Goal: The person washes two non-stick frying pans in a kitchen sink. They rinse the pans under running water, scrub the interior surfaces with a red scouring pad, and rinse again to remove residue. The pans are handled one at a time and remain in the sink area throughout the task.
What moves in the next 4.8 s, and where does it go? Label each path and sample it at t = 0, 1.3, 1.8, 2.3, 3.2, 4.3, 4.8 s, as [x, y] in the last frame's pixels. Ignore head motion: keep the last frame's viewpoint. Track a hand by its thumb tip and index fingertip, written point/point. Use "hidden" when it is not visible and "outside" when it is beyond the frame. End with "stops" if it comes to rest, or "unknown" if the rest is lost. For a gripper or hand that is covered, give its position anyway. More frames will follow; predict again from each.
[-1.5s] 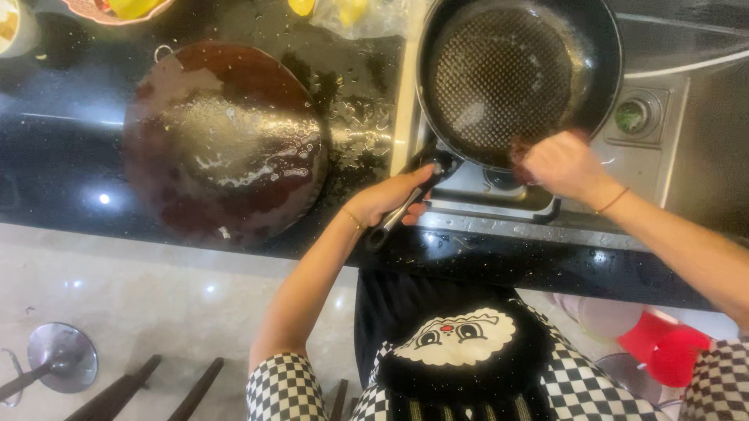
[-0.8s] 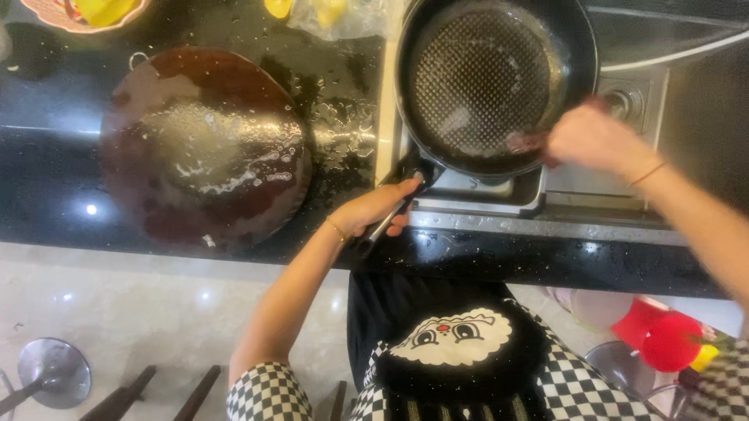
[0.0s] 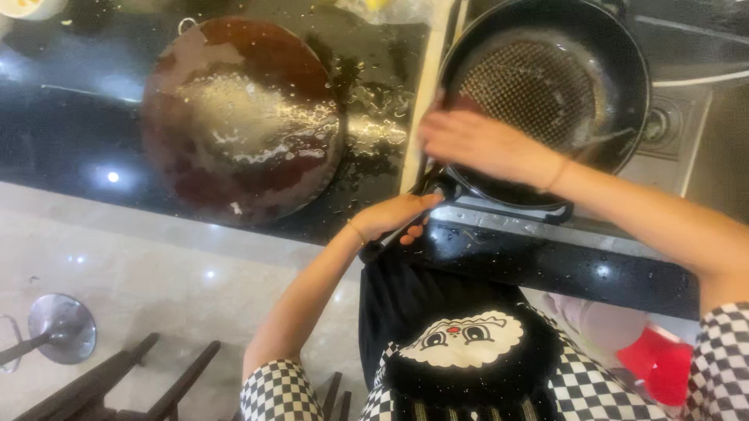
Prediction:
black non-stick frying pan: [543, 103] [550, 125] [542, 119] [537, 109] [550, 113] [542, 108] [554, 118]
red scouring pad: [451, 115] [594, 193] [604, 96] [570, 34] [463, 108] [587, 86] [509, 84]
right hand: [441, 144]/[434, 142] [574, 193]/[608, 208] [601, 82]/[630, 98] [571, 40]/[574, 24] [443, 139]/[432, 132] [550, 161]/[586, 107] [496, 140]/[499, 103]

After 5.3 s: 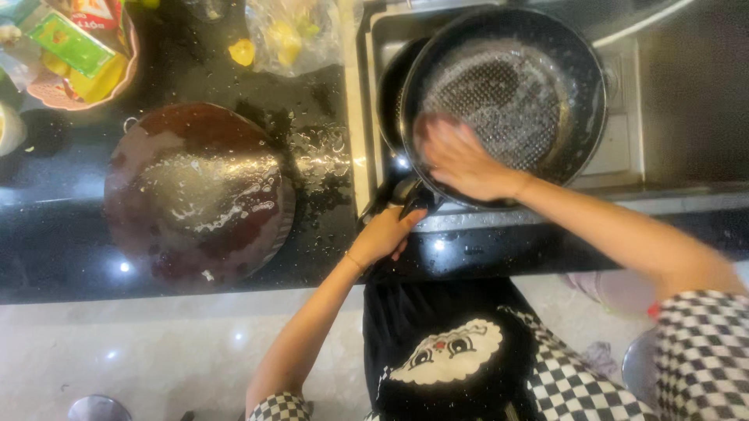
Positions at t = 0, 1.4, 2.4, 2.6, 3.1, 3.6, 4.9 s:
red scouring pad: [437, 131] [469, 157] [446, 95] [525, 58] [455, 136] [498, 141] [543, 68]
right hand: [432, 174]/[423, 139] [462, 212]/[447, 167] [431, 147]/[434, 100] [486, 129]/[502, 77] [451, 187]/[441, 147] [496, 198]/[494, 171] [508, 141]/[525, 92]

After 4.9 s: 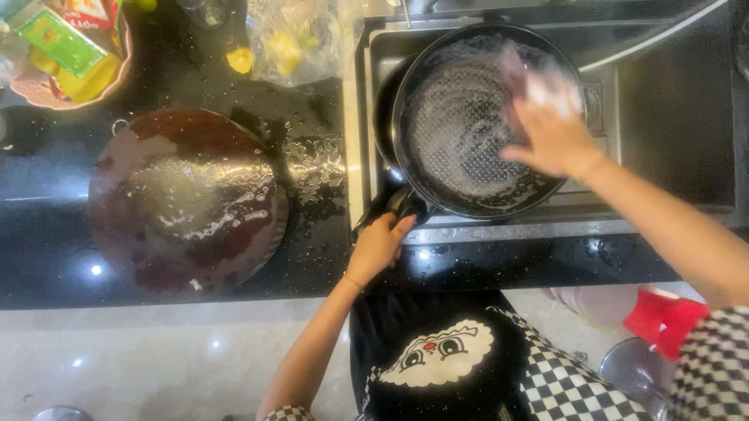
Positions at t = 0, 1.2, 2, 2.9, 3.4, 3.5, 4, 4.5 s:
red scouring pad: [532, 84] [433, 105] [408, 113] [510, 51] [402, 103] [396, 126] [444, 201] [553, 168]
left hand: [413, 218]/[401, 237] [412, 220]/[400, 235] [412, 220]/[400, 235] [410, 221]/[396, 236] [413, 215]/[398, 234] [414, 215]/[398, 234] [412, 239]/[398, 218] [388, 226]/[388, 209]
right hand: [497, 154]/[515, 106] [417, 156]/[424, 129] [388, 132]/[402, 98] [525, 44]/[505, 53] [397, 139]/[415, 142] [397, 163]/[417, 165] [459, 228]/[436, 218] [541, 219]/[524, 197]

